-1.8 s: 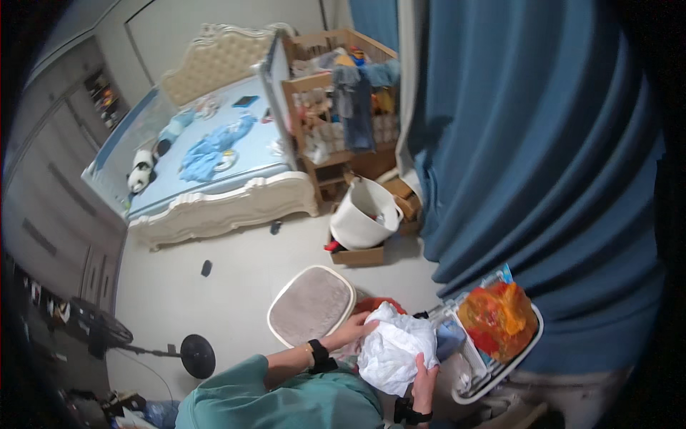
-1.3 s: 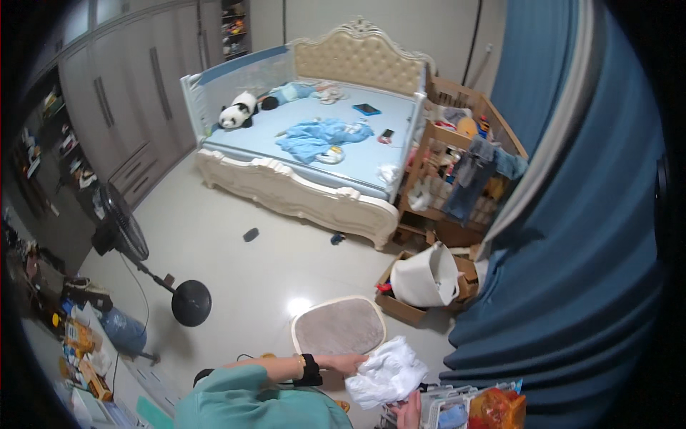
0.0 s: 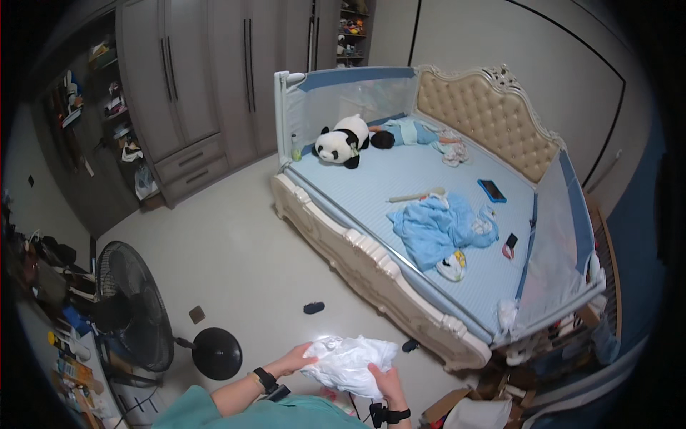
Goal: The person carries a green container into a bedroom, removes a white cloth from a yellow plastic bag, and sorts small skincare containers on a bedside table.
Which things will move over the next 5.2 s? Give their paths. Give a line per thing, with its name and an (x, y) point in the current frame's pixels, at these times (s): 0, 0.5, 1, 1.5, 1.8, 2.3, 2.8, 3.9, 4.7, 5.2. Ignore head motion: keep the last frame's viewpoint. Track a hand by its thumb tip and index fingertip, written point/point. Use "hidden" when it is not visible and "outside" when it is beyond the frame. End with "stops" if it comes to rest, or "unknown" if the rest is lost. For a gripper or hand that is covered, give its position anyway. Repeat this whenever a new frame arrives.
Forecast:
white cloth: (349, 363) (442, 244) (427, 179) (427, 179) (427, 179) hidden hidden hidden hidden hidden
left hand: (320, 357)/(323, 347) (279, 298)/(280, 297) (217, 224)/(219, 223) (234, 166)/(237, 168) (203, 166)/(203, 167) (264, 117)/(265, 117) (306, 105)/(308, 105) (354, 105)/(354, 106) (349, 95)/(348, 95) (344, 93)/(344, 94)
right hand: (367, 364)/(370, 355) (432, 219)/(429, 218) (308, 220)/(308, 222) (253, 185)/(252, 184) (247, 148)/(245, 147) (289, 130)/(289, 129) (324, 110)/(323, 110) (350, 99)/(349, 100) (352, 104)/(355, 104) (353, 105)/(356, 104)

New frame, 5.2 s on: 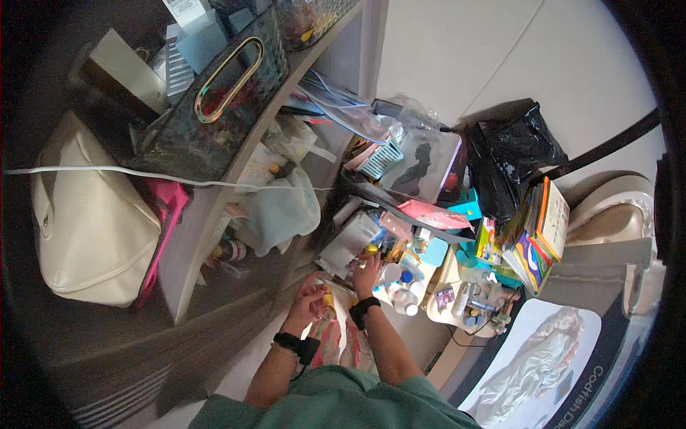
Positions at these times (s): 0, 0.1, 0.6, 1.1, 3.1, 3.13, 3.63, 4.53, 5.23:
clear plastic box: (349, 242) (349, 242) (349, 242) (357, 246) (376, 222) stops
bunch of dark lipstick tubes: hidden hidden (340, 292) (321, 299) (308, 308) (309, 307) (309, 319) (300, 312) (296, 294)
left hand: (322, 289)/(319, 272) (323, 289)/(321, 276) (336, 288)/(331, 280) (329, 297)/(322, 279) (317, 306)/(312, 299) (318, 306)/(314, 299) (320, 311)/(316, 299) (303, 313)/(308, 292) (299, 291)/(299, 273)
right hand: (359, 263)/(366, 253) (363, 262)/(370, 251) (352, 279)/(354, 272) (354, 247)/(372, 244) (349, 267)/(355, 262) (349, 266)/(356, 261) (329, 274)/(331, 275) (370, 262)/(383, 255) (356, 246)/(373, 229)

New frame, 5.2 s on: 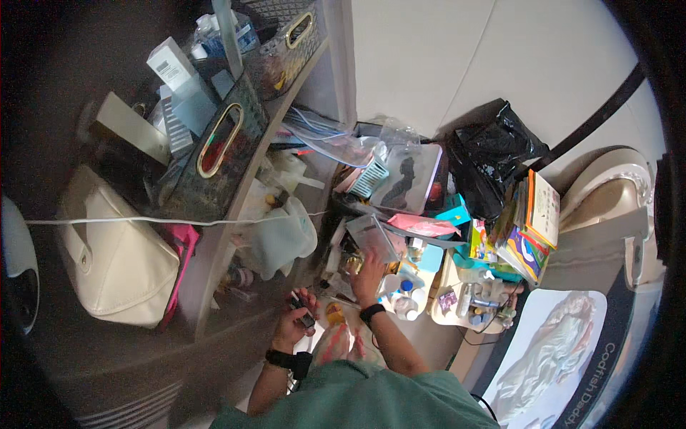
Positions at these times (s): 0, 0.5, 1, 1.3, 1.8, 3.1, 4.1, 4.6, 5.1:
clear plastic box: (371, 238) (364, 249) (342, 279) (342, 279) (342, 279) (342, 279) hidden hidden hidden
pale pink lipstick tube: hidden hidden hidden hidden hidden hidden (404, 324) outside hidden
bunch of dark lipstick tubes: (302, 312) (303, 304) (304, 298) (305, 300) (310, 301) (310, 301) (371, 335) outside hidden
left hand: (305, 309)/(304, 293) (308, 300)/(306, 285) (309, 295)/(307, 280) (312, 294)/(307, 280) (316, 296)/(312, 282) (309, 298)/(307, 287) (368, 334)/(383, 317) outside unknown
right hand: (356, 263)/(370, 245) (345, 284)/(349, 266) (361, 240)/(361, 225) (352, 264)/(351, 257) (344, 269)/(351, 256) (370, 240)/(375, 240) (405, 349)/(416, 334) outside unknown

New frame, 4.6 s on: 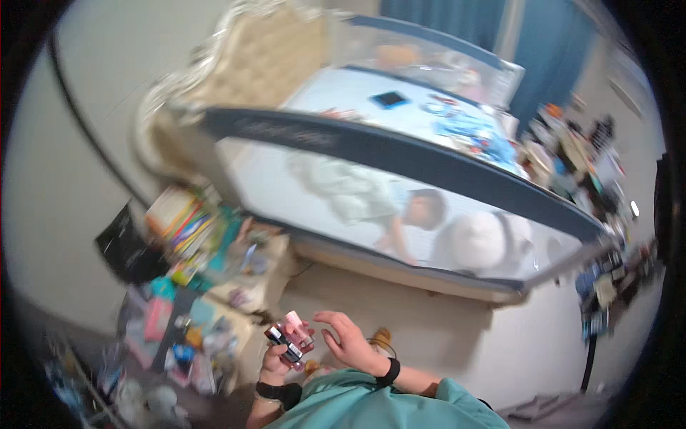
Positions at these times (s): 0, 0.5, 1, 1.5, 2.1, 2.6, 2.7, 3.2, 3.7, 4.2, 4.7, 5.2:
pale pink lipstick tube: (297, 325) (548, 269) (600, 311) (602, 252) (589, 188) (572, 152) (572, 148) (582, 153) (582, 149) (581, 141) (585, 147) (588, 155)
bunch of dark lipstick tubes: (285, 344) (542, 258) (597, 303) (598, 254) (586, 188) (570, 151) (570, 148) (580, 149) (578, 145) (573, 132) stops
left hand: (287, 343)/(292, 326) (545, 259)/(549, 260) (599, 301)/(601, 305) (600, 254)/(600, 252) (588, 188)/(588, 187) (571, 150)/(570, 150) (571, 148)/(570, 147) (581, 148)/(583, 150) (579, 145)/(580, 147) (574, 133)/(575, 134) stops
right hand: (327, 330)/(319, 316) (552, 275)/(550, 269) (601, 316)/(597, 310) (595, 269)/(593, 268) (587, 202)/(586, 200) (576, 163)/(574, 162) (576, 161)/(575, 160) (584, 156)/(582, 154) (583, 148)/(582, 148) (583, 142)/(583, 143) (587, 148)/(588, 149) (587, 154)/(588, 154)

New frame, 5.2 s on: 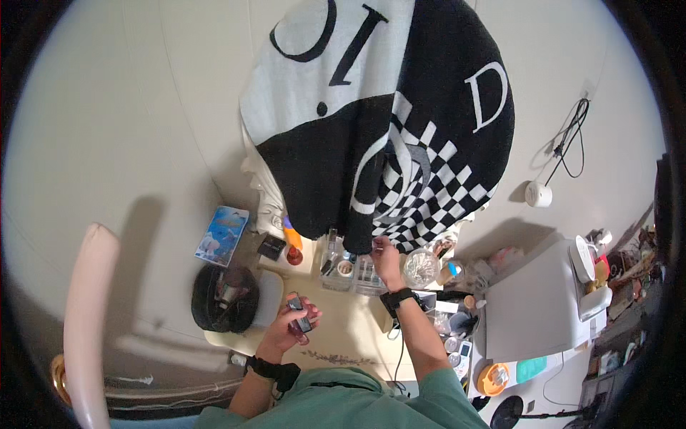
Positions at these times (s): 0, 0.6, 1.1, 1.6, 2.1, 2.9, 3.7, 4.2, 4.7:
pale pink lipstick tube: (378, 246) (364, 257) (352, 267) (354, 264) (375, 243) hidden hidden hidden hidden
bunch of dark lipstick tubes: (299, 315) (290, 318) (289, 319) (286, 318) (287, 320) (342, 311) (307, 315) (301, 322) (321, 309)
dark red lipstick tube: hidden hidden hidden hidden hidden (349, 299) (385, 261) (377, 252) hidden
left hand: (303, 311)/(306, 302) (295, 312)/(298, 304) (293, 312)/(293, 304) (290, 313)/(291, 304) (291, 314)/(292, 307) (346, 305)/(359, 301) (312, 309)/(311, 306) (305, 316)/(305, 310) (326, 302)/(328, 296)
right hand: (372, 249)/(376, 238) (365, 252)/(372, 241) (348, 270)/(354, 261) (351, 264)/(358, 255) (373, 244)/(376, 237) (351, 292)/(346, 287) (380, 258)/(383, 253) (369, 255)/(371, 246) (335, 316)/(332, 314)

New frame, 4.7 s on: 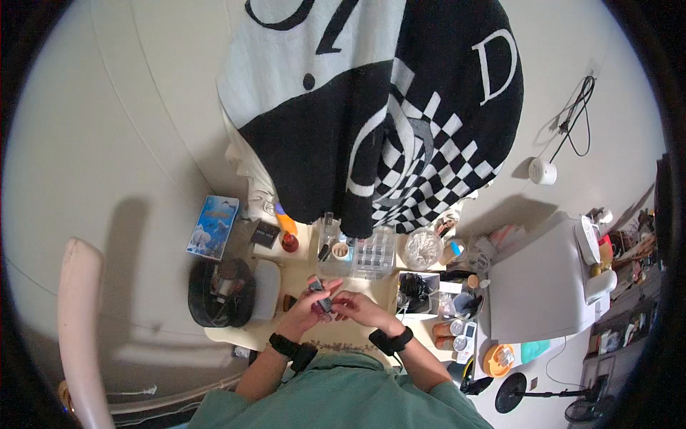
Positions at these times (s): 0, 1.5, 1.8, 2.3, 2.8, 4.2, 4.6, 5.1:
bunch of dark lipstick tubes: (320, 297) (307, 303) (314, 305) (345, 280) (317, 300) (320, 312) (319, 313) (339, 303)
small pink lipstick tube: (334, 304) (381, 236) (383, 237) hidden hidden hidden hidden hidden
rose lip gloss tube: hidden (307, 315) (312, 317) (354, 293) (394, 243) (396, 224) (389, 226) (389, 239)
left hand: (326, 289)/(326, 283) (311, 295)/(317, 286) (314, 296)/(319, 288) (347, 271)/(349, 268) (320, 292)/(322, 288) (320, 302)/(320, 296) (319, 304)/(322, 299) (344, 303)/(346, 291)
right hand: (335, 304)/(332, 301) (378, 238)/(381, 231) (380, 240)/(385, 233) (356, 298)/(356, 293) (405, 249)/(406, 244) (398, 222)/(402, 216) (390, 224)/(391, 220) (392, 254)/(389, 248)

